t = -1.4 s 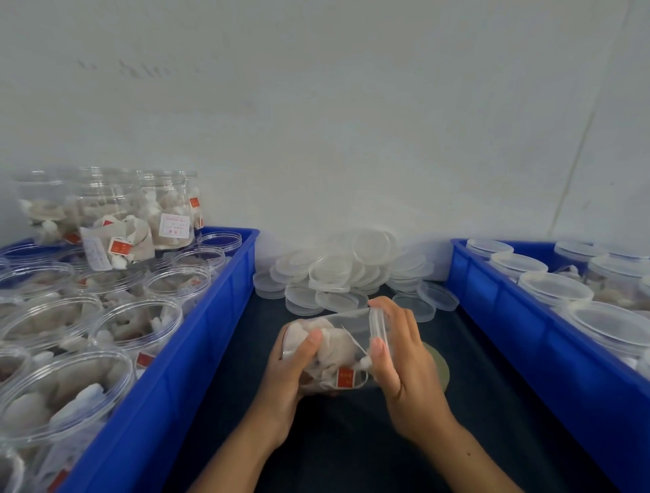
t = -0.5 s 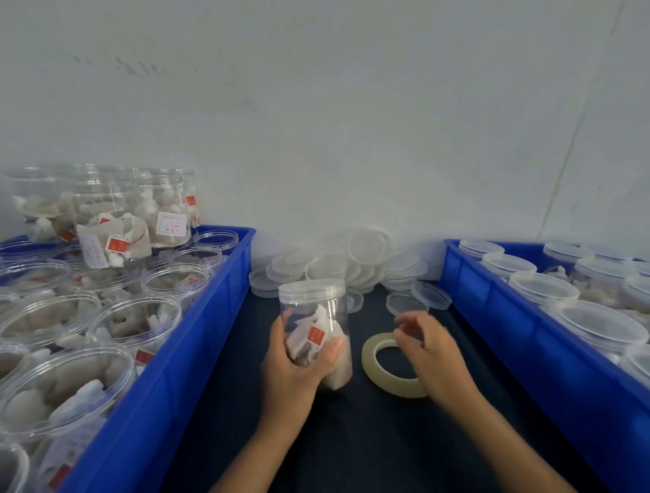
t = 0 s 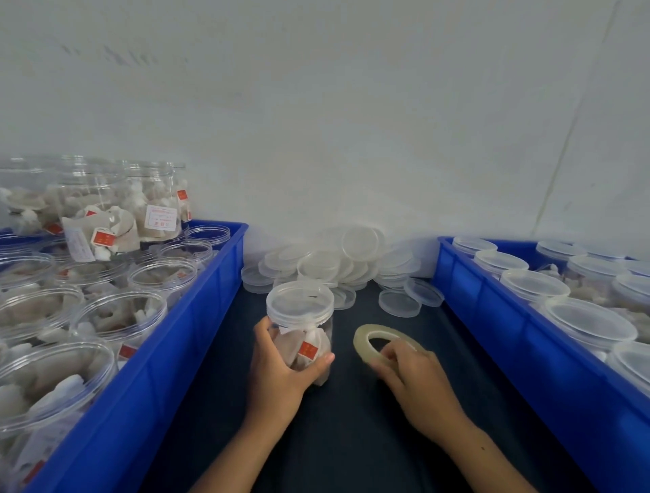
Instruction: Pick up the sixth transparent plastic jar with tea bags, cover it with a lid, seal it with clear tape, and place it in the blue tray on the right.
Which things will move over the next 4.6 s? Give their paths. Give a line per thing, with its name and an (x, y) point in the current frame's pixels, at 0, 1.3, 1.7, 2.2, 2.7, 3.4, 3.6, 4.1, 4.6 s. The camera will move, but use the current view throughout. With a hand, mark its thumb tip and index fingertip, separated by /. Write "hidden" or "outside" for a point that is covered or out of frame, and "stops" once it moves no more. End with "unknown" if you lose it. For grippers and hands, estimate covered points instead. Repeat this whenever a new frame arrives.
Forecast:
roll of clear yellowish tape: (388, 349) (377, 358) (380, 359) (381, 360) (380, 361) (377, 362) (376, 361) (375, 364) (381, 361)
left hand: (332, 358)/(281, 315) (356, 365)/(358, 368) (360, 371)/(350, 365) (362, 370)/(363, 370) (373, 384)/(371, 377) (364, 367)/(366, 359) (364, 370)/(365, 367) (367, 373)/(373, 364) (363, 370)/(362, 372)
right hand: (369, 358)/(377, 365) (363, 370)/(365, 375) (369, 369)/(371, 373) (372, 366)/(376, 373) (374, 364)/(377, 373) (368, 366)/(374, 377) (368, 366)/(373, 375) (369, 369)/(372, 379) (370, 365)/(375, 371)

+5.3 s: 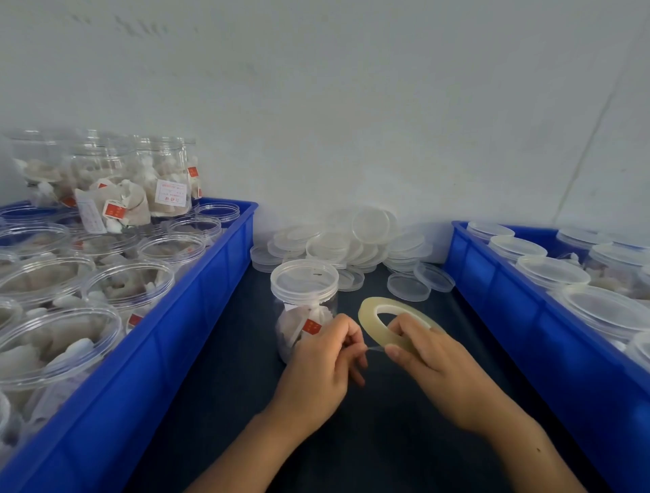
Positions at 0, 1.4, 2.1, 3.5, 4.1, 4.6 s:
clear lidded plastic jar of tea bags: (306, 313) (306, 313) (306, 313) (325, 330) (335, 345) (334, 347)
roll of clear yellowish tape: (398, 327) (409, 327) (393, 325) (391, 292) (383, 292) (378, 290)
left hand: (360, 342)/(362, 350) (355, 338)/(363, 356) (359, 326)/(371, 350) (339, 324)/(311, 266) (353, 325)/(333, 276) (353, 305)/(329, 281)
right hand: (382, 343)/(383, 340) (382, 349)/(378, 352) (379, 341)/(386, 348) (364, 307)/(367, 321) (357, 298)/(359, 312) (351, 301)/(354, 317)

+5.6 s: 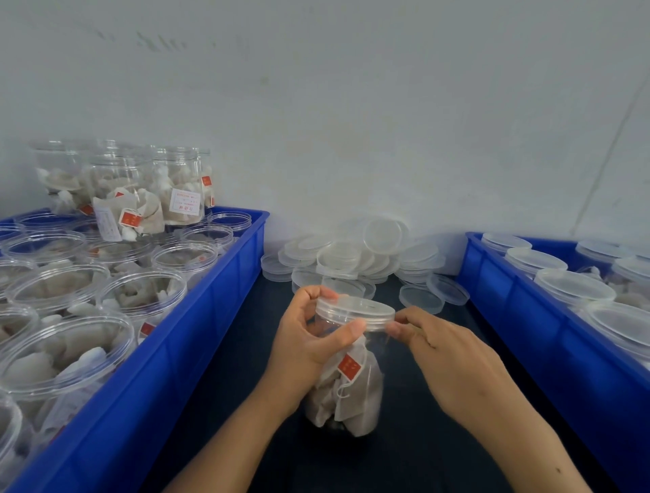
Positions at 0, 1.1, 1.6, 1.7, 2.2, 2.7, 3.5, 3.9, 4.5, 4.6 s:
clear lidded plastic jar of tea bags: (348, 366) (328, 353) (334, 366) (336, 368) (344, 358) (340, 348) (334, 356) (325, 356) (332, 331) (330, 330)
roll of clear yellowish tape: hidden (385, 333) (398, 324) (396, 326) (400, 334) (419, 332) (404, 321) (385, 326) (383, 334) (384, 334)
left hand: (373, 330)/(342, 300) (353, 315)/(324, 287) (352, 329)/(338, 297) (350, 330)/(339, 296) (351, 307)/(319, 300) (391, 330)/(322, 305) (373, 328)/(317, 295) (356, 326)/(310, 292) (361, 314)/(329, 278) (383, 333)/(329, 281)
right hand: (390, 315)/(384, 314) (385, 318)/(391, 292) (384, 316)/(375, 273) (382, 316)/(371, 276) (387, 317)/(379, 283) (384, 317)/(376, 273) (390, 316)/(392, 280) (368, 317)/(355, 281) (365, 320)/(359, 287) (368, 325)/(355, 286)

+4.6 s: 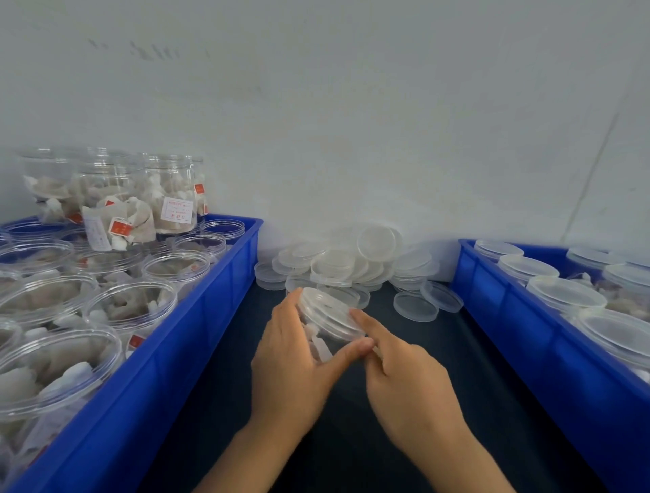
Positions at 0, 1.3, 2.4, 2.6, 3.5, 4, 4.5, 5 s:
clear lidded plastic jar of tea bags: (323, 342) (325, 376) (319, 377) (318, 377) (305, 368) (315, 377) (315, 379) (315, 373)
left hand: (376, 344)/(322, 291) (350, 330)/(335, 311) (353, 353)/(331, 311) (348, 351)/(334, 313) (340, 330)/(304, 295) (343, 341)/(329, 308) (341, 338)/(329, 302) (363, 343)/(317, 292)
right hand: (361, 336)/(348, 296) (360, 332)/(353, 302) (368, 333)/(365, 305) (364, 336)/(354, 298) (349, 344)/(353, 291) (363, 334)/(356, 297) (358, 343)/(347, 306) (360, 348)/(346, 302)

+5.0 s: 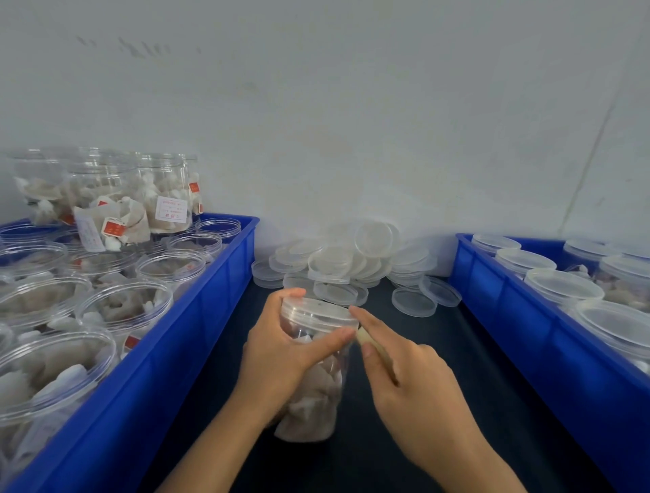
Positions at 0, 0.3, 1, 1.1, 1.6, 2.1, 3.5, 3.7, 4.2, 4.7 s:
clear lidded plastic jar of tea bags: (313, 370) (304, 372) (318, 373) (322, 369) (315, 368) (309, 370) (318, 364) (318, 356) (316, 361) (318, 363)
roll of clear yellowish tape: (377, 352) (377, 341) (385, 343) (386, 344) (370, 340) (377, 345) (382, 338) (385, 342) (401, 341) (406, 336)
left hand: (361, 339)/(315, 289) (338, 349)/(314, 296) (331, 328)/(321, 296) (328, 310)/(312, 278) (356, 327)/(316, 299) (342, 337)/(323, 303) (365, 361)/(321, 291) (365, 366)/(322, 283) (348, 369)/(324, 291) (369, 352)/(318, 289)
right hand: (358, 345)/(344, 298) (355, 334)/(363, 277) (355, 331)/(348, 297) (360, 330)/(354, 294) (358, 329)/(351, 291) (357, 330)/(351, 295) (376, 333)/(374, 313) (376, 340)/(382, 349) (358, 332)/(367, 341) (363, 339)/(378, 353)

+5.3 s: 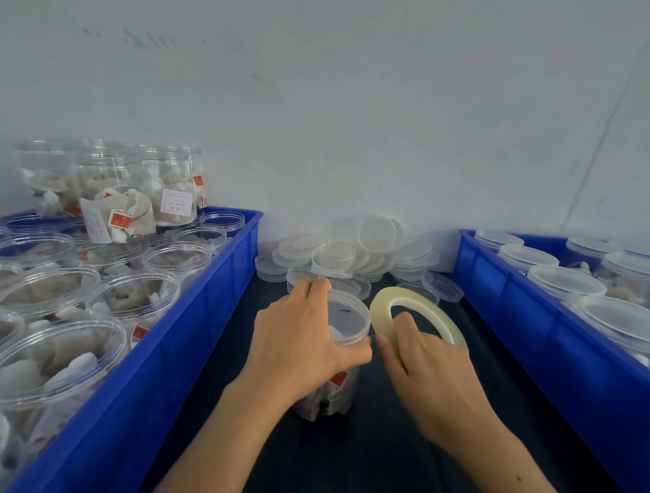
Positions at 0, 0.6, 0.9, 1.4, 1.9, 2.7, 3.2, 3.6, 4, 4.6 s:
clear lidded plastic jar of tea bags: (330, 356) (331, 355) (329, 355) (328, 355) (364, 371) (358, 368) (335, 356) (341, 361) (353, 355) outside
roll of clear yellowish tape: (418, 327) (415, 329) (398, 321) (375, 308) (397, 262) (412, 328) (415, 355) stops
left hand: (375, 339)/(335, 289) (378, 341)/(339, 289) (377, 340)/(336, 285) (373, 340)/(330, 284) (407, 368)/(368, 286) (402, 358)/(363, 284) (362, 316)/(306, 270) (359, 324)/(339, 294) (372, 320)/(346, 286) outside
right hand: (375, 327)/(388, 338) (375, 312)/(386, 330) (375, 309)/(384, 339) (373, 312)/(376, 336) (396, 258)/(395, 284) (388, 331)/(390, 344) (373, 309)/(355, 282) (371, 308)/(352, 289) (372, 304)/(354, 291) unknown

